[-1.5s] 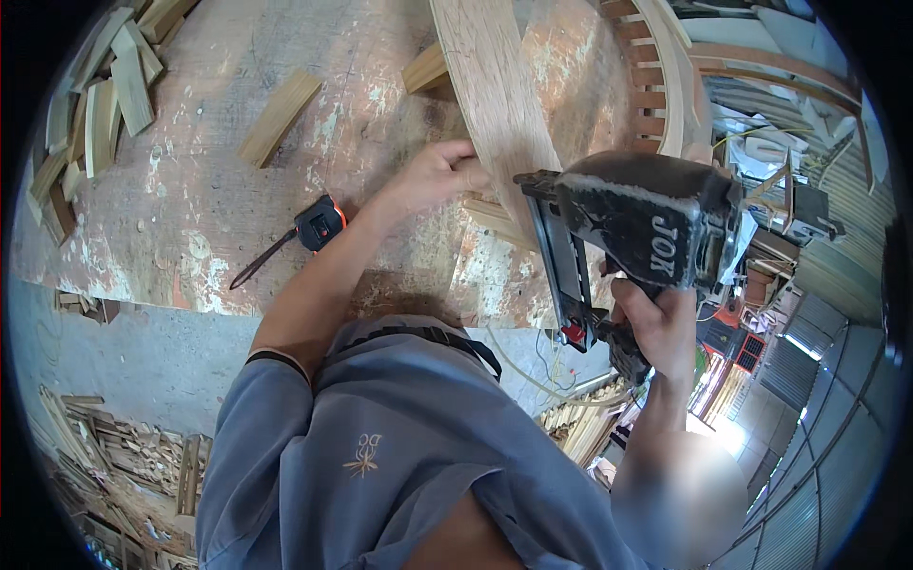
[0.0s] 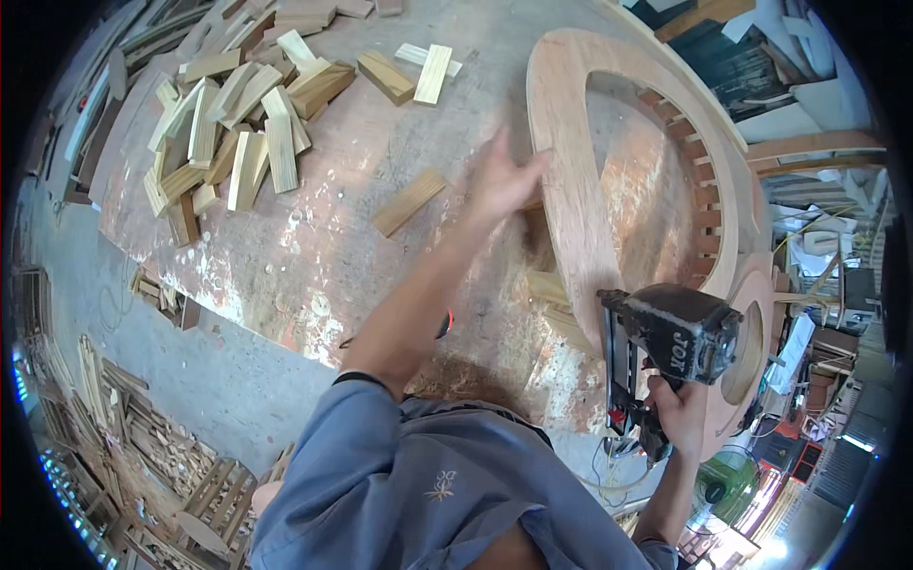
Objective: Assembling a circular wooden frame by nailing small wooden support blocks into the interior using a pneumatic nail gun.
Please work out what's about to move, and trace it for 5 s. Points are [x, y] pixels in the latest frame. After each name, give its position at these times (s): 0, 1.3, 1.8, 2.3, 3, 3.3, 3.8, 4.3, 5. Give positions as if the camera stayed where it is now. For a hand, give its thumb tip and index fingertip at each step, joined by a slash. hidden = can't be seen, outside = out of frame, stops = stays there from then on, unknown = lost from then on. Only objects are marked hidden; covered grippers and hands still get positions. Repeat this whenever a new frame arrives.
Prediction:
black pneumatic nail gun: [671, 342] [668, 380] [662, 391] [665, 385] [658, 366] [655, 358] [652, 340] [666, 356] [674, 394]
ring-shaped wooden frame: [573, 192] [571, 239] [571, 239] [571, 239] [571, 239] [571, 239] [571, 239] [571, 224] [542, 249]
small wooden support block: [432, 74] [530, 308] [548, 306] [551, 308] [552, 310] [551, 307] [546, 304] [539, 295] hidden
left hand: [539, 153]/[515, 137] [519, 308]/[528, 289] [555, 305]/[563, 288] [561, 312]/[569, 298] [560, 314]/[568, 297] [559, 313]/[566, 296] [516, 244]/[520, 242] [558, 156]/[566, 160] [536, 287]/[537, 281]
right hand: [656, 383]/[657, 372] [651, 412]/[649, 416] [640, 420]/[642, 420] [643, 420]/[643, 423] [638, 416]/[636, 397] [639, 413]/[637, 393] [636, 395]/[635, 386] [644, 404]/[644, 399] [654, 426]/[654, 423]

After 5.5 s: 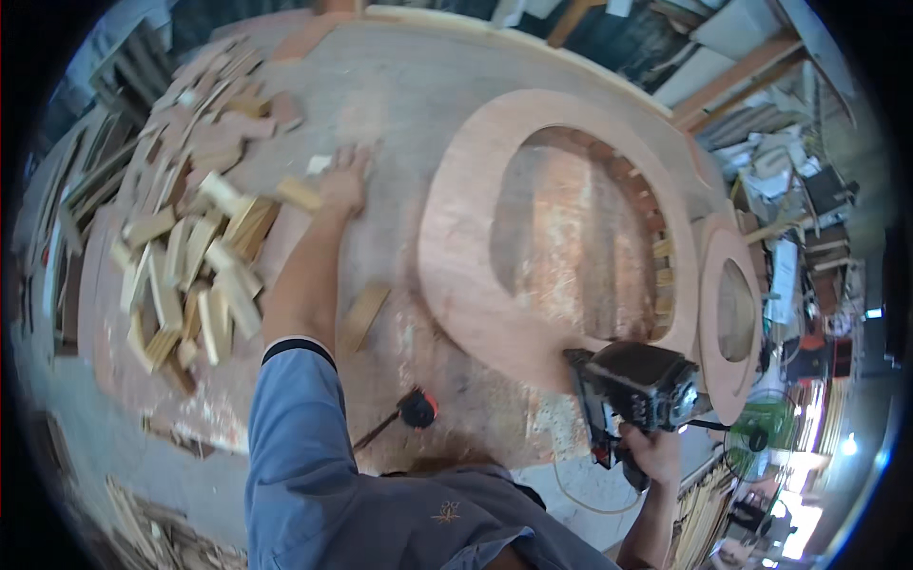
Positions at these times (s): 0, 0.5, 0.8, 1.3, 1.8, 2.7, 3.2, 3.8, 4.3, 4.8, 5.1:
black pneumatic nail gun: [635, 388] [648, 359] [644, 360] [662, 384] [643, 382] [633, 366] [630, 364] [650, 386] [650, 389] [648, 388] [644, 383]
pale wooden support block: [331, 165] [378, 256] [522, 396] [536, 371] [535, 369] [530, 375] [530, 374] hidden hidden hidden hidden
small wooden support block: [238, 304] [238, 304] [238, 304] [238, 304] [238, 304] [238, 304] [238, 304] [238, 304] [227, 284] [321, 340] [503, 391]
left hand: [351, 180]/[357, 147] [383, 246]/[378, 226] [512, 398]/[514, 380] [541, 370]/[540, 352] [540, 365]/[541, 348] [517, 340]/[527, 343] [513, 339]/[523, 336] [430, 344]/[425, 333] [235, 276]/[211, 266] [318, 334]/[315, 316] [497, 398]/[499, 376]
right hand: [626, 432]/[631, 415] [634, 401]/[636, 410] [636, 394]/[639, 386] [655, 423]/[661, 419] [644, 426]/[648, 412] [638, 415]/[643, 402] [633, 414]/[642, 406] [644, 419]/[642, 419] [634, 424]/[627, 421] stops

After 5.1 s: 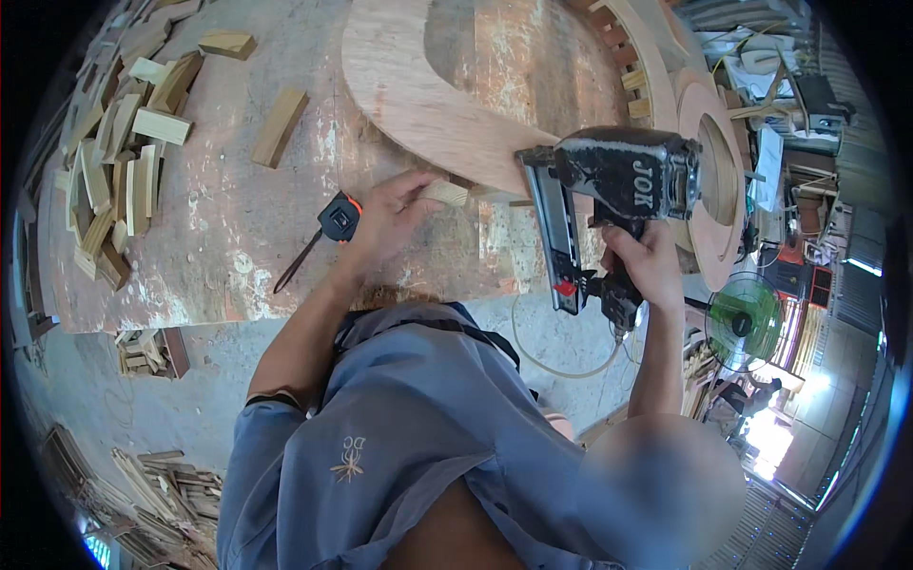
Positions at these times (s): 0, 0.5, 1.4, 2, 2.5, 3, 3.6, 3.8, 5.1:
black pneumatic nail gun: [621, 182] [615, 180] [579, 161] [579, 138] [578, 135] [628, 225] [624, 203] [624, 203] [634, 195]
ring-shaped wooden frame: [435, 125] [435, 125] [435, 125] [435, 125] [418, 104] [417, 159] [452, 113] stops
small wooden support block: [445, 192] [457, 179] [462, 179] [459, 176] [446, 174] hidden hidden hidden hidden
small wooden support block: [163, 125] [163, 125] [163, 125] [163, 125] [163, 125] [163, 125] [163, 125] [173, 111] [481, 193]
left hand: [439, 203]/[441, 177] [460, 167]/[462, 155] [466, 177]/[465, 155] [467, 177]/[468, 156] [381, 104]/[418, 113] [339, 107]/[369, 98] [204, 116]/[205, 123] [189, 107]/[150, 128] [484, 188]/[483, 182]
right hand: [608, 230]/[607, 239] [609, 231]/[610, 235] [593, 225]/[598, 216] [590, 207]/[598, 204] [593, 204]/[595, 198] [625, 279]/[629, 247] [619, 248]/[621, 261] [614, 246]/[613, 261] [629, 257]/[634, 246]

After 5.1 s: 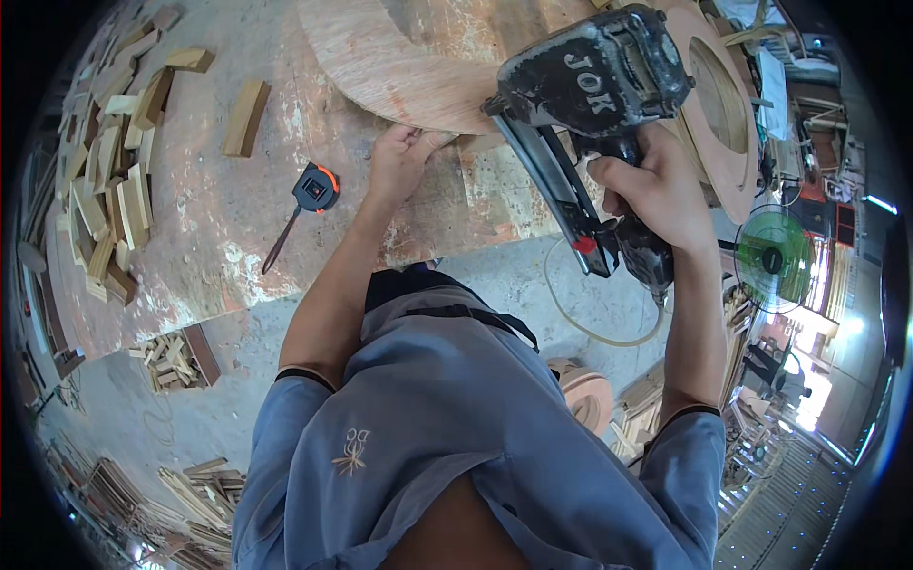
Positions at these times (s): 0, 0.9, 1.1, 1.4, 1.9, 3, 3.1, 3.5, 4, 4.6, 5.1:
black pneumatic nail gun: [585, 93] [555, 74] [541, 72] [526, 76] [533, 79] [565, 76] [566, 77] [560, 80] [533, 75] [495, 69] [487, 65]
small wooden support block: [130, 214] [130, 214] [130, 214] [130, 214] [130, 214] [373, 123] [408, 142] [402, 122] [401, 121] [405, 121] [389, 120]
left hand: [442, 133]/[441, 128] [445, 130]/[448, 118] [410, 99]/[424, 109] [407, 94]/[428, 103] [411, 100]/[428, 101] [364, 137]/[371, 115] [398, 154]/[406, 133] [408, 120]/[410, 108] [409, 113]/[414, 99] [409, 113]/[417, 99] [394, 66]/[403, 85]
right hand: [594, 163]/[603, 152] [572, 149]/[580, 131] [564, 147]/[571, 128] [553, 148]/[564, 134] [564, 149]/[581, 148] [563, 122]/[562, 128] [563, 128]/[564, 133] [563, 130]/[557, 121] [538, 138]/[545, 128] [511, 133]/[523, 129] [509, 136]/[515, 126]

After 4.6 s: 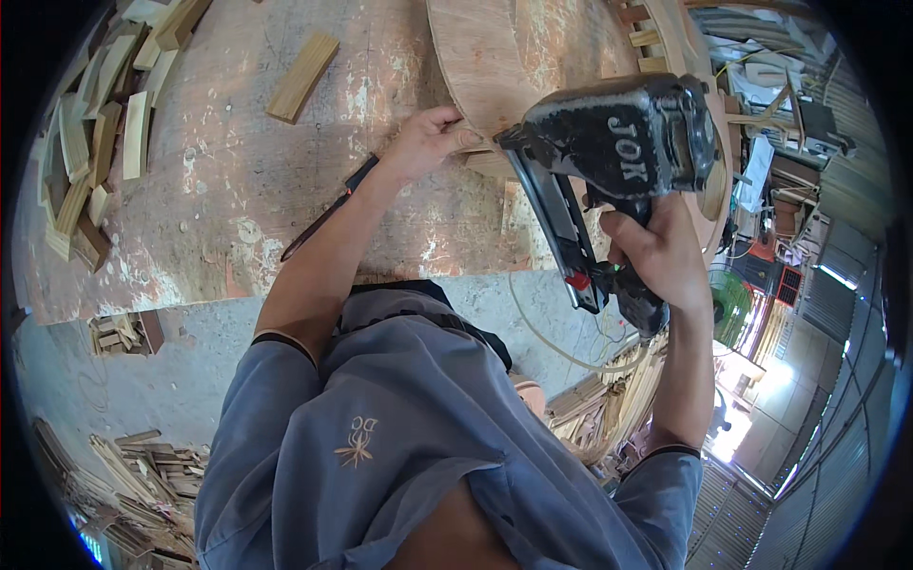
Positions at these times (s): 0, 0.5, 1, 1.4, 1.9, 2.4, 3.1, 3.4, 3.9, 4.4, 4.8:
black pneumatic nail gun: [611, 154] [607, 149] [619, 140] [596, 129] [628, 171] [575, 285] [650, 189] [656, 200] [655, 254] [688, 247] [668, 181]
ring-shaped wooden frame: [485, 71] [485, 71] [485, 71] [485, 71] [476, 55] [400, 147] [502, 76] stops
small wooden support block: [137, 135] [137, 135] [137, 135] [137, 135] [137, 135] [137, 135] [145, 133] [379, 111] [508, 156] [529, 135] [528, 139]
left hand: [478, 134]/[482, 118] [486, 85]/[480, 103] [477, 92]/[480, 98] [473, 93]/[479, 99] [471, 62]/[480, 66] [353, 88]/[366, 82] [156, 128]/[127, 123] [384, 101]/[377, 84] [511, 155]/[513, 138] [533, 128]/[536, 120] [532, 135]/[537, 123]
right hand: [609, 217]/[613, 212] [607, 219]/[609, 209] [618, 212]/[614, 194] [598, 206]/[600, 196] [617, 243]/[620, 247] [565, 345]/[572, 321] [636, 226]/[631, 239] [636, 234]/[632, 240] [634, 278]/[629, 283] [666, 278]/[669, 269] [664, 232]/[665, 226]

